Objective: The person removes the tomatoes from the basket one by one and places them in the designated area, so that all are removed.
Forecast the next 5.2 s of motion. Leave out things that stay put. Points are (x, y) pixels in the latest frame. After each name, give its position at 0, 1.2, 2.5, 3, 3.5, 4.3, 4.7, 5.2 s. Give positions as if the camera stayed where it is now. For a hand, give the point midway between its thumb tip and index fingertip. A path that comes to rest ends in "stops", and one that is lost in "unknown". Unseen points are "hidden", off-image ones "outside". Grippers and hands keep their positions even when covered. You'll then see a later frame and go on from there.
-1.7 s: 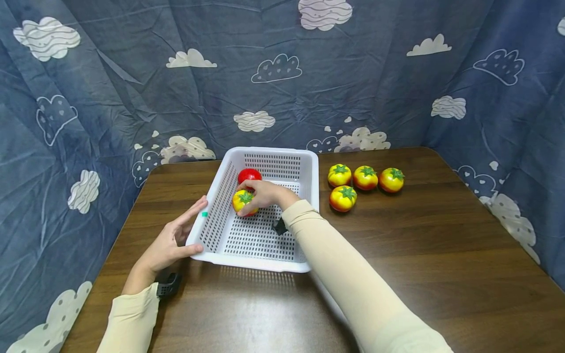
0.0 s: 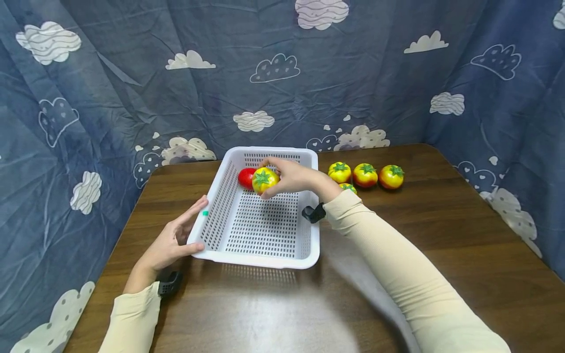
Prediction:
red and yellow tomato: (266, 181) (309, 173) (354, 175) (363, 180) (369, 185) (374, 193) stops
right hand: (269, 183) (312, 172) (356, 174) (365, 178) (372, 181) (381, 189) (381, 194) (379, 193)

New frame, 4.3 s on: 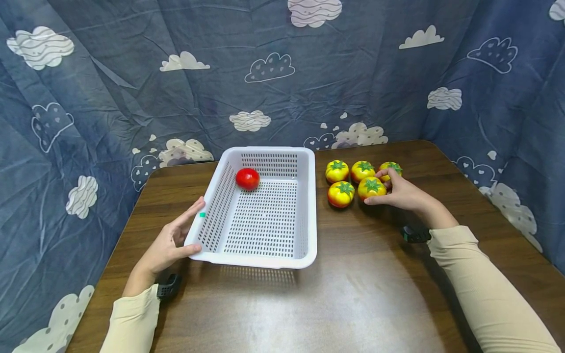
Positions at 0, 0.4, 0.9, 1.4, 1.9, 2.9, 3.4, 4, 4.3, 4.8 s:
right hand: (379, 187) (378, 191) (376, 191) (376, 190) (377, 189) (370, 162) (329, 153) (283, 161) (260, 168) (245, 177)

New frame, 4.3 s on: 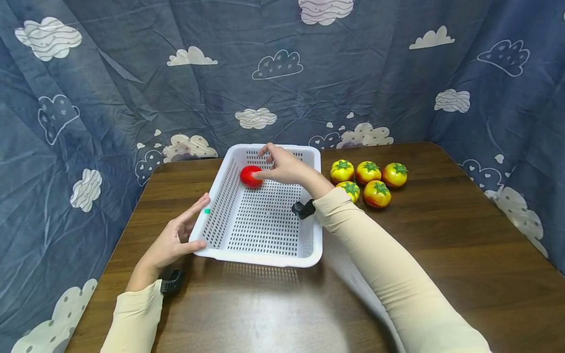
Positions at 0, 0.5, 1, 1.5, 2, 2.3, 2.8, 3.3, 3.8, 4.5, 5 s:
red and yellow tomato: (252, 176) (252, 176) (250, 175) (249, 175) (247, 180) (247, 182) (247, 185) (246, 187) (245, 191) (245, 187) (258, 181)
right hand: (266, 166) (250, 174) (251, 178) (253, 176) (254, 182) (255, 183) (256, 186) (256, 188) (253, 191) (252, 188) (265, 184)

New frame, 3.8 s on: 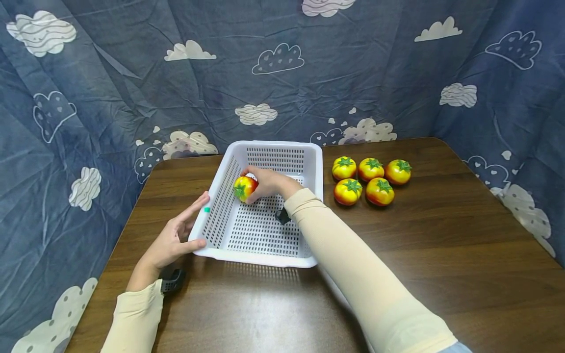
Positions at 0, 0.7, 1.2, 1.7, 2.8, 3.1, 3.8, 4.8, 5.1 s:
red and yellow tomato: (245, 189) (245, 185) (258, 180) (274, 179) (314, 174) (331, 173) (354, 175) (385, 174) (391, 175)
right hand: (253, 189) (253, 186) (265, 182) (282, 180) (323, 174) (338, 173) (362, 173) (392, 173) (398, 173)

